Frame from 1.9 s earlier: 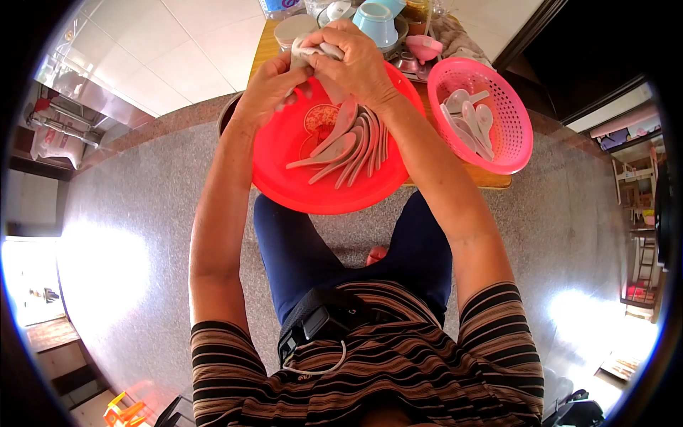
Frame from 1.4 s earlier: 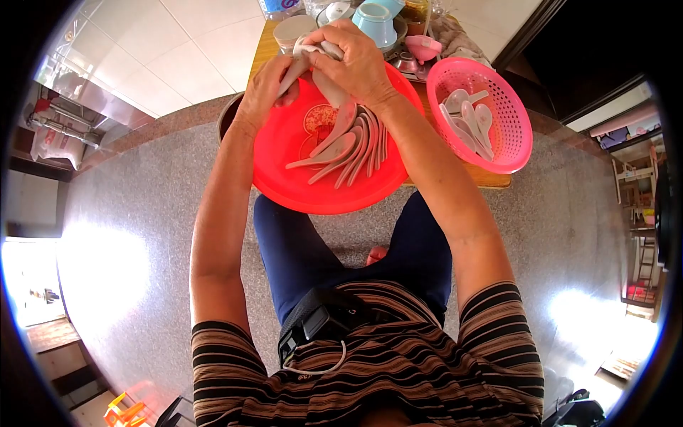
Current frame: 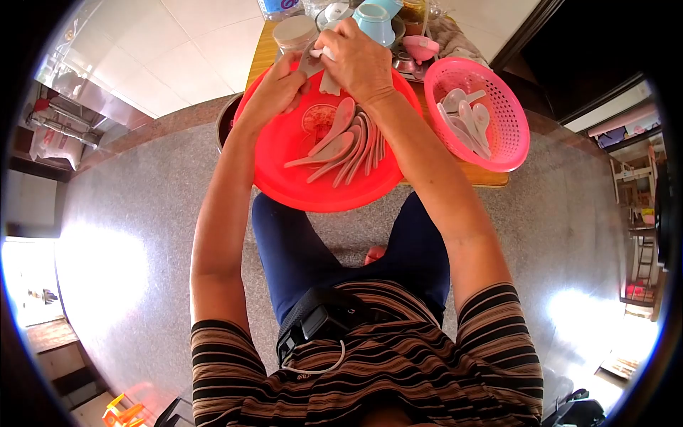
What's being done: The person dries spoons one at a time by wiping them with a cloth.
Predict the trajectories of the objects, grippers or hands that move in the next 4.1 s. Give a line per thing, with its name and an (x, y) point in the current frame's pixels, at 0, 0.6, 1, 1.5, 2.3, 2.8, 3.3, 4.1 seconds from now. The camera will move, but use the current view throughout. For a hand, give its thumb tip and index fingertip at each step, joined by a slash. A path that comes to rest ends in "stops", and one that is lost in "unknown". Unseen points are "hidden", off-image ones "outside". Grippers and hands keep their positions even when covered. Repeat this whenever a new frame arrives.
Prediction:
white cloth: (326, 66) (325, 65) (338, 54) (322, 62) (316, 70) (318, 68) (324, 57) (335, 56)
white soup spoon: (305, 69) (306, 71) (306, 63) (302, 70) (297, 83) (298, 81) (300, 76) (305, 56)
left hand: (302, 76)/(310, 61) (306, 76)/(319, 65) (303, 74)/(312, 64) (305, 74)/(314, 68) (302, 77)/(312, 73) (305, 73)/(316, 67) (300, 59)/(313, 70) (311, 65)/(305, 39)
right hand: (323, 55)/(321, 47) (321, 55)/(326, 49) (332, 35)/(331, 33) (310, 59)/(318, 44) (305, 72)/(306, 60) (312, 66)/(313, 56) (319, 56)/(324, 44) (329, 40)/(332, 31)

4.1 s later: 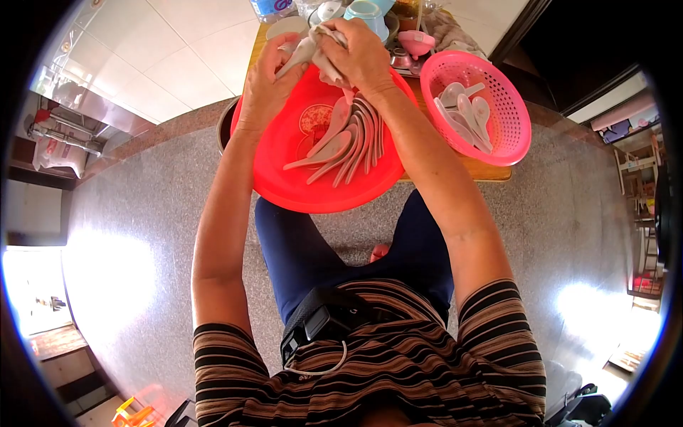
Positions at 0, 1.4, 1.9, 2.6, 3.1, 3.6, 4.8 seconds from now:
white cloth: (328, 56) (332, 52) (327, 64) (317, 61) (319, 58) (320, 57) (316, 63)
white soup spoon: (297, 57) (301, 95) (299, 71) stops
left hand: (303, 66)/(297, 40) (289, 95)/(280, 100) (289, 80)/(284, 80) (299, 79)/(307, 81) (302, 78)/(311, 75) (299, 74)/(310, 70) (300, 78)/(307, 81)
right hand: (320, 39)/(323, 30) (320, 32)/(328, 22) (314, 45)/(323, 37) (313, 61)/(316, 51) (315, 55)/(316, 46) (316, 58)/(316, 48) (315, 62)/(314, 54)

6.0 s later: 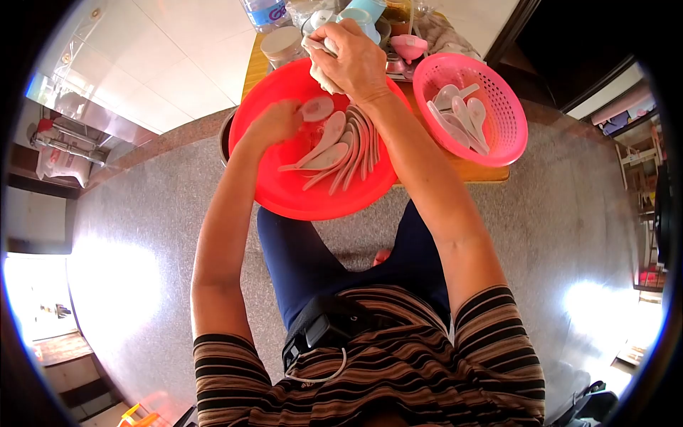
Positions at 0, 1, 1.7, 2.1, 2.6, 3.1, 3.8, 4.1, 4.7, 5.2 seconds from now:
white cloth: (321, 64) (304, 77) (305, 78) (304, 77) (306, 75) (308, 74) (307, 72) (314, 72) (311, 66) (304, 75)
white soup spoon: (313, 110) (287, 77) (288, 80) (289, 80) (292, 80) (292, 79) (290, 83) (289, 65) (278, 58) (285, 77)
left hand: (298, 116)/(298, 115) (289, 86)/(298, 79) (291, 89)/(300, 81) (292, 88)/(301, 80) (292, 90)/(299, 87) (292, 90)/(300, 86) (285, 69)/(298, 83) (279, 67)/(288, 79) (278, 67)/(284, 62) (297, 79)/(299, 69)
right hand: (313, 49)/(317, 42) (297, 75)/(299, 64) (297, 80)/(299, 69) (299, 79)/(302, 67) (302, 78)/(304, 65) (304, 75)/(306, 64) (304, 75)/(307, 63) (307, 72)/(309, 60) (306, 48)/(309, 40) (292, 69)/(290, 58)

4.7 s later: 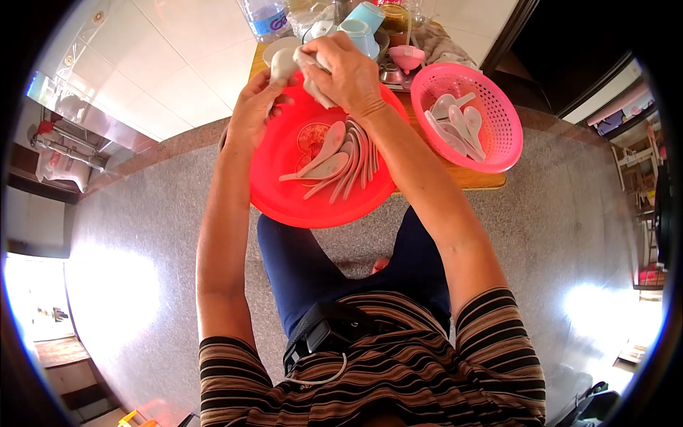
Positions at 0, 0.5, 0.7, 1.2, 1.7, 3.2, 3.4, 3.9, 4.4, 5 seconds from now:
white cloth: (313, 77) (306, 86) (312, 77) (308, 75) (304, 84) (528, 156) (493, 143) (321, 53) (337, 65) (329, 68)
white soup spoon: (281, 68) (287, 87) (295, 82) (293, 82) (285, 87) (461, 138) (463, 141) (466, 149) stops
white soup spoon: (327, 146) (327, 146) (327, 146) (327, 146) (327, 146) (327, 146) (327, 146) (317, 128) (308, 107) (298, 72)
left hand: (281, 77)/(286, 72) (299, 89)/(300, 80) (300, 92)/(304, 83) (297, 86)/(301, 82) (295, 84)/(298, 81) (459, 132)/(458, 125) (393, 81)/(388, 78) (316, 151)/(300, 142) (300, 111)/(287, 105) (287, 81)/(286, 90)
right hand: (308, 59)/(311, 51) (294, 80)/(293, 68) (305, 63)/(307, 53) (311, 67)/(311, 53) (303, 74)/(305, 62) (561, 132)/(535, 111) (496, 125)/(492, 103) (311, 31)/(307, 18) (330, 46)/(335, 33) (319, 60)/(327, 46)

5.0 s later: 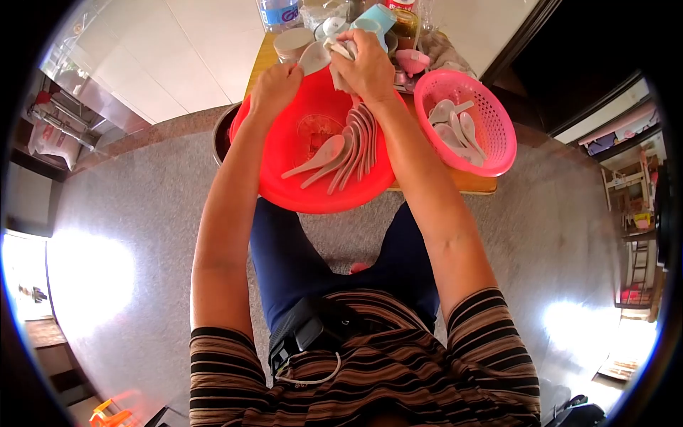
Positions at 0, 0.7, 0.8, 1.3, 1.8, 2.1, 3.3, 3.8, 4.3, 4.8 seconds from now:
white cloth: (341, 60) (336, 59) (330, 62) (336, 58) (335, 53) (343, 50) (330, 62) (340, 60) (356, 60) (344, 60)
white soup spoon: (309, 61) (320, 68) (316, 70) (319, 65) (314, 64) (313, 51) (311, 66) (316, 54) (330, 62) (325, 66)
left hand: (297, 68)/(294, 78) (312, 72)/(310, 86) (309, 70)/(306, 83) (312, 73)/(309, 88) (313, 75)/(315, 86) (309, 61)/(312, 70) (319, 66)/(323, 68) (311, 58)/(318, 58) (328, 74)/(332, 68) (324, 70)/(329, 70)
right hand: (333, 51)/(342, 40) (335, 60)/(339, 45) (328, 66)/(333, 53) (335, 61)/(338, 48) (333, 57)/(338, 44) (338, 51)/(349, 33) (324, 55)/(327, 43) (338, 42)/(347, 36) (351, 38)/(355, 35) (336, 48)/(343, 37)

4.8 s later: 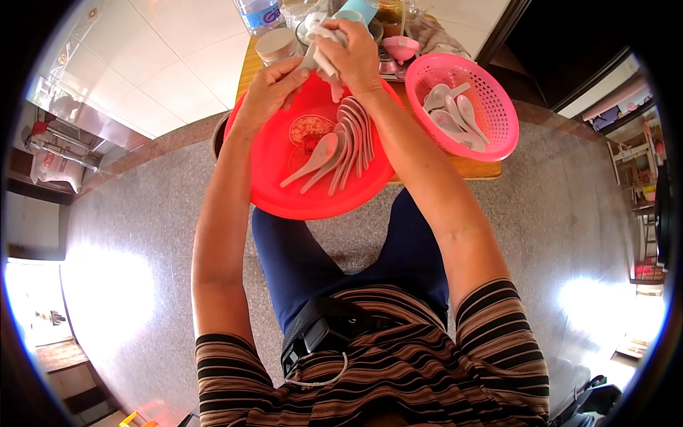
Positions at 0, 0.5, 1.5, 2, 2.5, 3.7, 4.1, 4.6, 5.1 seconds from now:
white cloth: (326, 56) (314, 58) (321, 58) (329, 59) (325, 56) (308, 61) (306, 65) (303, 65) (310, 53)
white soup spoon: (305, 65) (294, 62) (286, 54) (295, 54) (276, 46) (287, 66) (285, 68) (282, 68) (287, 65)
left hand: (305, 69)/(311, 67) (296, 60)/(303, 66) (286, 58)/(294, 57) (299, 60)/(301, 60) (262, 46)/(275, 57) (281, 60)/(293, 81) (280, 58)/(290, 80) stops
right hand: (315, 44)/(321, 32) (304, 50)/(312, 37) (311, 42)/(319, 37) (323, 40)/(328, 38) (314, 34)/(316, 25) (301, 55)/(304, 48) (296, 61)/(299, 52) (297, 62)/(301, 53) (307, 51)/(309, 41)

